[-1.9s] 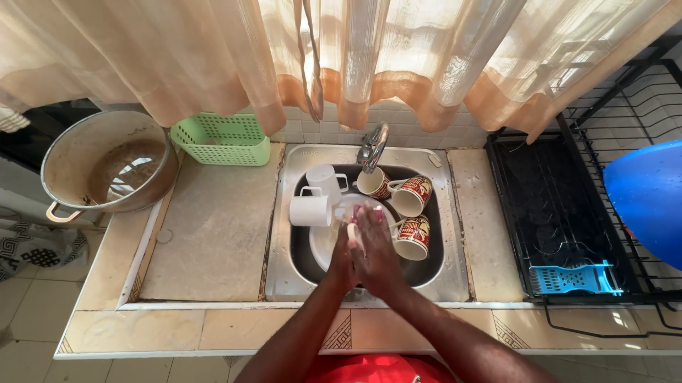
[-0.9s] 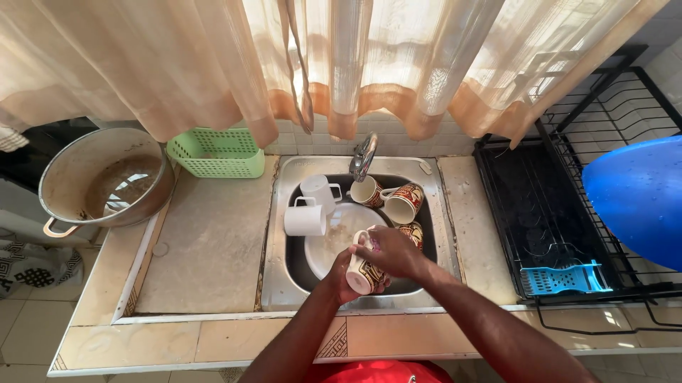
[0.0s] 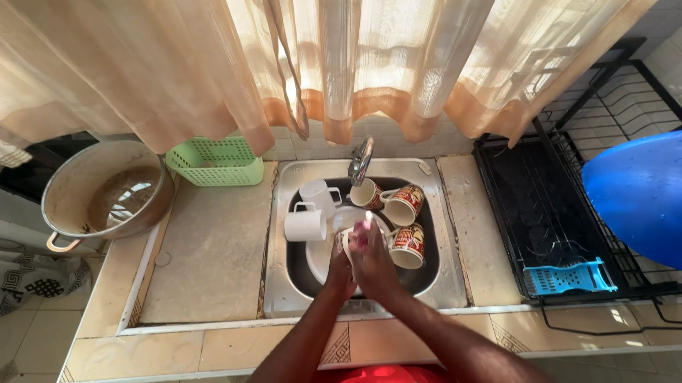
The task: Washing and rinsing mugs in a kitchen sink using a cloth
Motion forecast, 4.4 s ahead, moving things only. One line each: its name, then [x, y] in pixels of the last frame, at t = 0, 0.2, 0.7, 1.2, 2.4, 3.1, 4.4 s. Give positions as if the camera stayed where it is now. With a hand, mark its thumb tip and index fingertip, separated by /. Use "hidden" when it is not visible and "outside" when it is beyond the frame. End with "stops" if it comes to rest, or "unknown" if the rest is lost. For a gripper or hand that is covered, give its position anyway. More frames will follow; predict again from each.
red patterned coffee mug: [351, 251] [350, 254] [346, 251] [359, 248] [352, 257] [352, 241] [347, 236]
pink dishcloth: [361, 234] [363, 222] [360, 226] [377, 244] [366, 227] [359, 245] [358, 227]
left hand: [353, 232]/[353, 236] [353, 232]/[351, 235] [347, 228]/[346, 233] [354, 233]/[347, 226] [325, 233]/[338, 232] [338, 234]/[340, 226] [337, 228]/[348, 220]
right hand: [350, 245]/[368, 219] [360, 235]/[361, 223] [357, 235]/[357, 219] [377, 236]/[363, 232] [360, 222]/[355, 222] [350, 254]/[369, 229] [343, 250]/[340, 232]

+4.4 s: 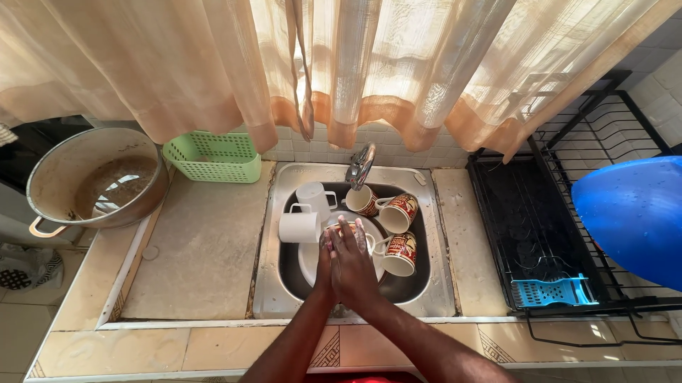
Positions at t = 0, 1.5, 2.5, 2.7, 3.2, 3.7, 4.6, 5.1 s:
red patterned coffee mug: [342, 240] [340, 242] [342, 242] [347, 243] [353, 246] [349, 248] [344, 245] [357, 245]
pink dishcloth: [354, 232] [346, 230] [344, 242] [346, 240] [355, 215] [350, 226] [352, 260] [358, 248]
left hand: [333, 232]/[344, 224] [336, 233]/[346, 231] [334, 236]/[350, 232] [341, 235]/[349, 227] [335, 233]/[364, 237] [329, 231]/[348, 228] [334, 232]/[349, 229] [346, 231]/[348, 221]
right hand: [338, 253]/[336, 236] [348, 239]/[348, 224] [348, 247]/[347, 233] [349, 239]/[346, 222] [351, 213]/[344, 212] [346, 227]/[338, 223] [364, 224]/[358, 220] [362, 209]/[358, 210]

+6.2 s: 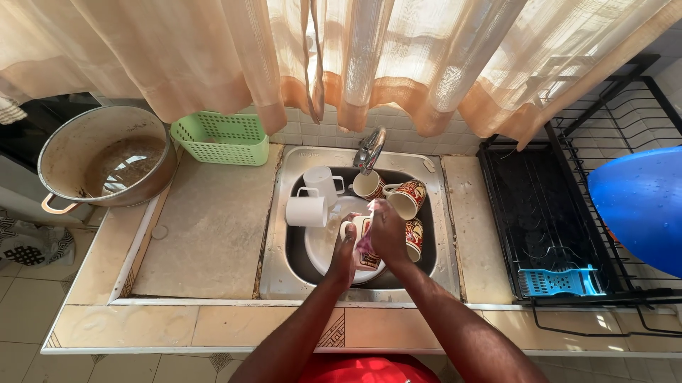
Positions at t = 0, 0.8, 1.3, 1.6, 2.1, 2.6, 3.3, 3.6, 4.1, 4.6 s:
red patterned coffee mug: [364, 242] [348, 236] [353, 233] [358, 230] [358, 238] [361, 239] [358, 242] [355, 242] [354, 232] [349, 240]
pink dishcloth: [364, 244] [363, 219] [367, 206] [362, 224] [370, 205] [382, 231] [372, 210] [370, 215] [366, 215] [362, 215]
left hand: [352, 221]/[357, 212] [334, 219]/[352, 217] [340, 222]/[345, 218] [341, 219]/[356, 220] [332, 218]/[349, 216] [339, 231]/[343, 220] [352, 226]/[351, 221] [343, 222]/[347, 220] [343, 218]/[349, 219] [334, 221]/[346, 223]
right hand: [378, 207]/[370, 205] [354, 243]/[361, 248] [356, 231]/[357, 221] [350, 253]/[344, 233] [370, 215]/[362, 204] [382, 225]/[363, 225] [368, 219]/[366, 207] [368, 222]/[364, 217] [353, 238]/[348, 218] [359, 219]/[355, 232]

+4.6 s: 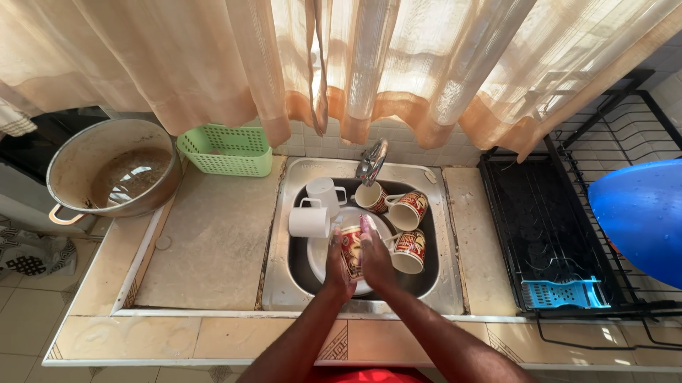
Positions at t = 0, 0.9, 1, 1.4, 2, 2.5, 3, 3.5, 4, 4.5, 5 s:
red patterned coffee mug: [353, 250] [341, 243] [343, 241] [344, 238] [343, 240] [345, 240] [346, 238] [360, 243] [364, 252] [367, 248] [372, 256]
pink dishcloth: [365, 224] [356, 244] [353, 243] [357, 245] [361, 251] [359, 249] [404, 251] [374, 252] [370, 258] [382, 256] [377, 238]
left hand: [337, 230]/[349, 232] [333, 226]/[345, 229] [336, 229]/[348, 231] [339, 229]/[349, 227] [338, 230]/[347, 226] [340, 232]/[352, 227] [335, 227]/[353, 219] [362, 237]/[368, 237] [363, 233]/[374, 241] [358, 230]/[377, 234] [362, 236]/[380, 241]
right hand: [362, 229]/[358, 241] [356, 251]/[357, 256] [350, 254]/[350, 257] [353, 253]/[352, 255] [359, 255]/[358, 261] [358, 255]/[359, 259] [404, 245]/[408, 243] [371, 249]/[372, 239] [373, 263]/[374, 262] [391, 253]/[387, 254] [387, 242]/[379, 240]

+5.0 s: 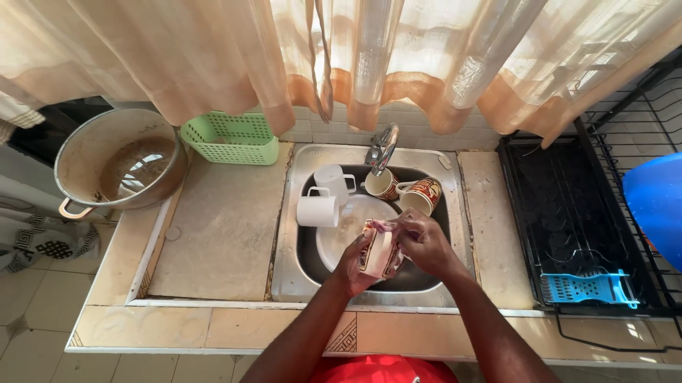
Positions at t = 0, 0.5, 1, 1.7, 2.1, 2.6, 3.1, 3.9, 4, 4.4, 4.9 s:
red patterned coffee mug: [379, 248] [378, 253] [363, 226] [372, 240] [358, 246] [367, 236] [371, 240] [374, 223] [372, 223] [374, 230] [376, 242]
pink dishcloth: [385, 229] [383, 227] [360, 242] [383, 208] [349, 216] [359, 242] [388, 205] [365, 225] [360, 233] [370, 224] [397, 217]
left hand: [370, 227]/[388, 233] [377, 230]/[387, 229] [355, 222]/[363, 216] [361, 220]/[380, 215] [341, 217]/[367, 212] [351, 219]/[372, 216] [358, 217]/[388, 220] [353, 218]/[359, 216] [348, 218]/[362, 215] [358, 224]/[363, 214] [351, 224]/[367, 215]
right hand: [395, 233]/[387, 231] [386, 225]/[382, 221] [362, 251]/[365, 225] [381, 209]/[376, 213] [357, 234]/[342, 214] [364, 239]/[354, 220] [379, 207]/[371, 217] [359, 241]/[355, 225] [357, 246]/[349, 236] [361, 245]/[356, 233] [396, 225]/[391, 217]

